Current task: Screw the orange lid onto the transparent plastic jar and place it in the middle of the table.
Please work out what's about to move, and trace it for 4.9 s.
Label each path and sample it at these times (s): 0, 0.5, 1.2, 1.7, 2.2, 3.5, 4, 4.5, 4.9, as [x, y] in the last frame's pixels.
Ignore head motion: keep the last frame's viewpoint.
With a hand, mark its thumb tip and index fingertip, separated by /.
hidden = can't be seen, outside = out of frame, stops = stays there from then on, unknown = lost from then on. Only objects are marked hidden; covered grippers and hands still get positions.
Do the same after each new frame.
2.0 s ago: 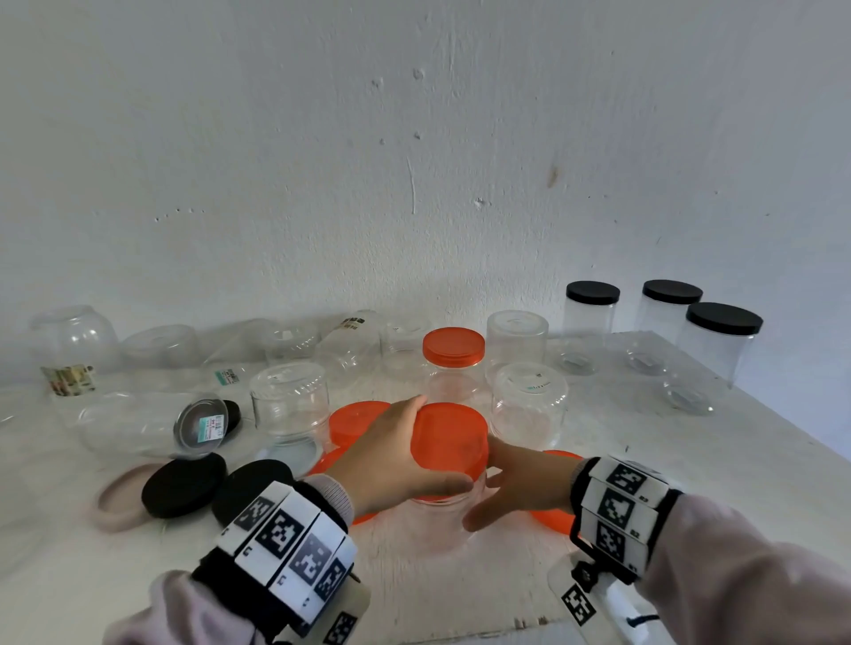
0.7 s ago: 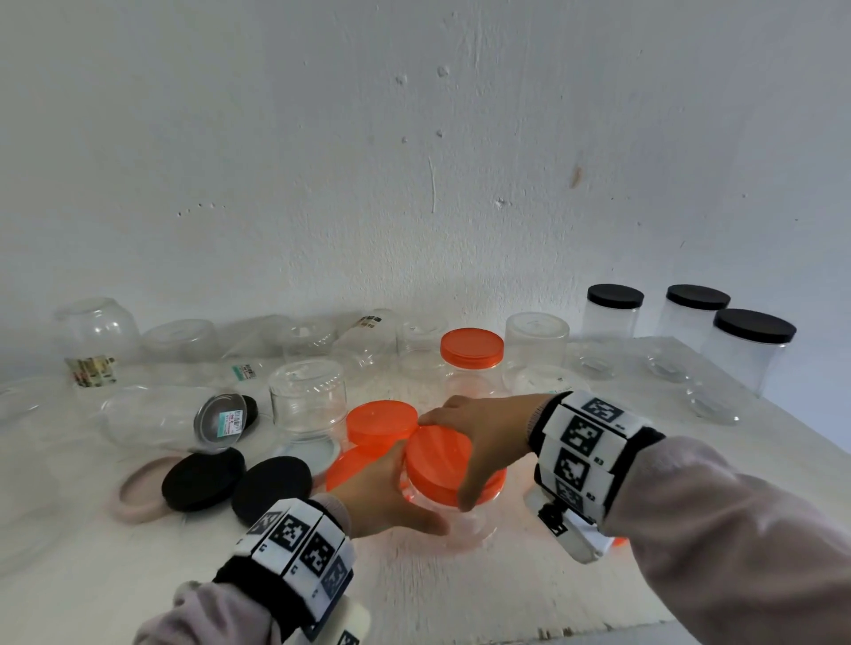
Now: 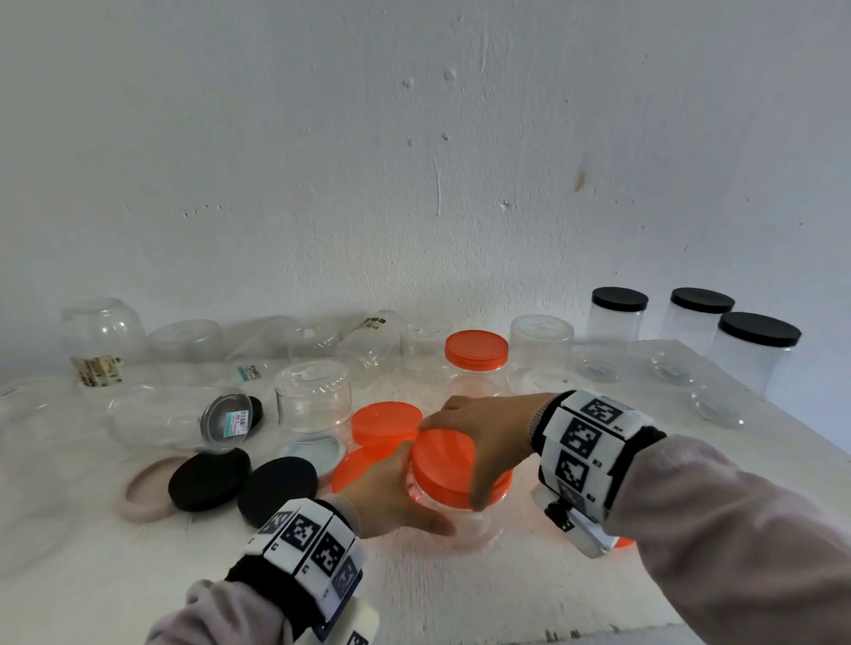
right hand: [468, 510]/[417, 425] [438, 507]/[427, 421] [451, 511]/[417, 424] [462, 511]/[412, 430] [445, 506]/[417, 420] [452, 506]/[425, 419] [449, 504]/[424, 420] [440, 502]/[416, 424] [441, 502]/[422, 423]

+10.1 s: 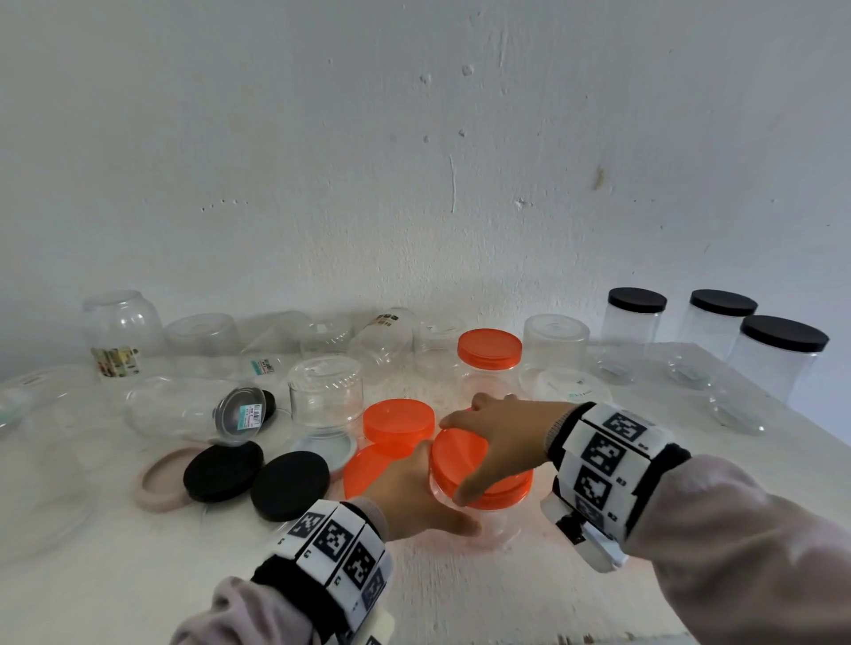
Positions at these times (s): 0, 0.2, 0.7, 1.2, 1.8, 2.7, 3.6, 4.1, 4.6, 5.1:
orange lid: [480, 468] [478, 466] [476, 467] [486, 463] [564, 382] [571, 374] stops
transparent plastic jar: [481, 525] [481, 525] [480, 527] [486, 521] [563, 435] [576, 421] stops
orange lid: hidden [489, 421] [489, 421] [489, 421] [489, 421] [499, 435] [449, 396] [480, 418] [506, 437] [495, 444]
transparent plastic jar: [568, 388] [568, 388] [568, 388] [585, 399] [680, 387] [702, 387] [549, 414] [540, 448] [547, 476] [559, 477]
left hand: [481, 527]/[450, 435] [482, 530]/[450, 437] [486, 529]/[455, 433] [499, 537]/[447, 410] [583, 429]/[529, 334] [526, 462]/[483, 403] [482, 377]/[449, 376] [513, 432]/[461, 385] [539, 472]/[485, 388] [513, 497]/[449, 394]
right hand: [450, 504]/[436, 423] [445, 497]/[441, 422] [442, 489]/[443, 421] [528, 418]/[551, 360] [637, 431]/[635, 347] [653, 444]/[648, 356] [495, 473]/[511, 414] [502, 508]/[504, 418] [512, 513]/[506, 426] [522, 488]/[500, 390]

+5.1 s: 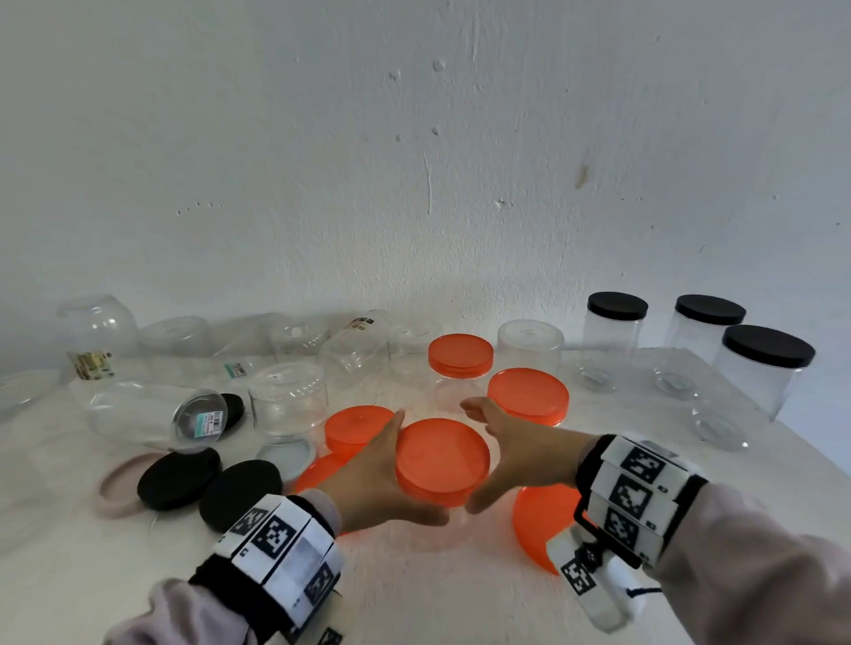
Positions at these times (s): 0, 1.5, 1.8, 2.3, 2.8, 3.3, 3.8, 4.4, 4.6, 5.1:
left hand: [452, 519]/[404, 406] [437, 532]/[418, 444] [438, 530]/[418, 444] [439, 529]/[419, 445] [439, 527]/[416, 445] [440, 528]/[418, 442] [440, 530]/[418, 440] [444, 528]/[415, 436] [444, 529]/[417, 434] [420, 509]/[402, 437]
right hand: [459, 511]/[455, 403] [414, 499]/[414, 417] [407, 489]/[415, 419] [407, 496]/[413, 420] [402, 504]/[401, 421] [414, 508]/[396, 424] [425, 515]/[395, 428] [411, 505]/[400, 423] [411, 504]/[401, 421] [423, 500]/[399, 420]

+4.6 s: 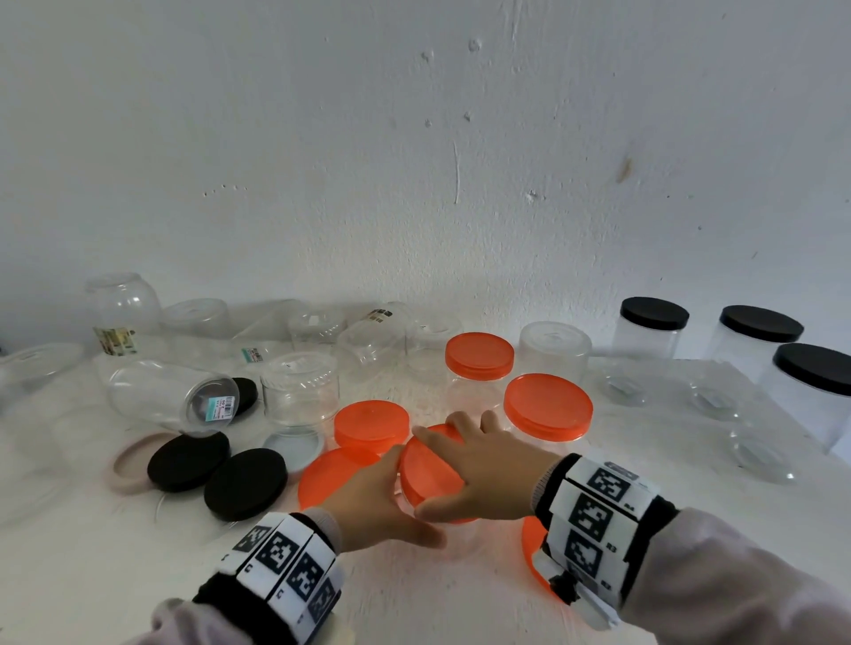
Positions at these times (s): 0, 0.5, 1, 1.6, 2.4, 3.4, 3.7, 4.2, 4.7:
orange lid: [443, 472] [448, 470] [463, 414] [493, 392] stops
transparent plastic jar: [448, 532] [452, 525] [464, 463] [493, 440] stops
orange lid: [371, 424] [371, 424] [386, 425] [390, 428] [327, 359] [318, 350] [322, 372] [350, 415] [402, 431]
transparent plastic jar: [431, 348] [431, 348] [431, 348] [431, 348] [435, 333] [393, 354] [394, 411] [422, 459] [437, 492]
left hand: [447, 542]/[427, 437] [424, 516]/[411, 438] [404, 431]/[397, 388] [407, 446]/[398, 393] [340, 358]/[358, 326] [317, 317]/[321, 306] [335, 347]/[331, 341] [388, 389]/[361, 382] [433, 422]/[394, 377]
right hand: [414, 512]/[410, 423] [427, 509]/[409, 421] [438, 443]/[439, 377] [431, 364]/[443, 326] [405, 344]/[438, 315] [365, 362]/[408, 298] [383, 430]/[428, 369] [420, 496]/[458, 441] [440, 539]/[463, 448]

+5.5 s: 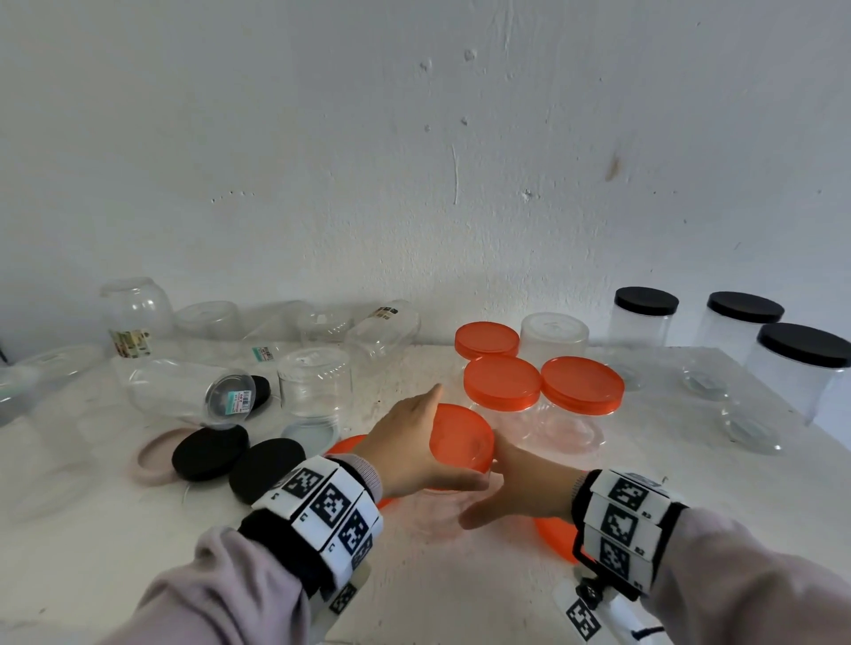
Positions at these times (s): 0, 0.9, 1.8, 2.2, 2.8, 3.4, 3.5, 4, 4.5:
orange lid: [455, 443] [441, 449] [443, 457] stops
left hand: [491, 483]/[440, 378] [439, 515]/[420, 435] stops
right hand: [456, 523]/[466, 431] [423, 489]/[405, 407] [405, 489]/[410, 413] [419, 500]/[400, 417] [403, 493]/[410, 413] [409, 496]/[413, 411] [427, 499]/[402, 411] [426, 504]/[402, 415] [425, 497]/[397, 416]

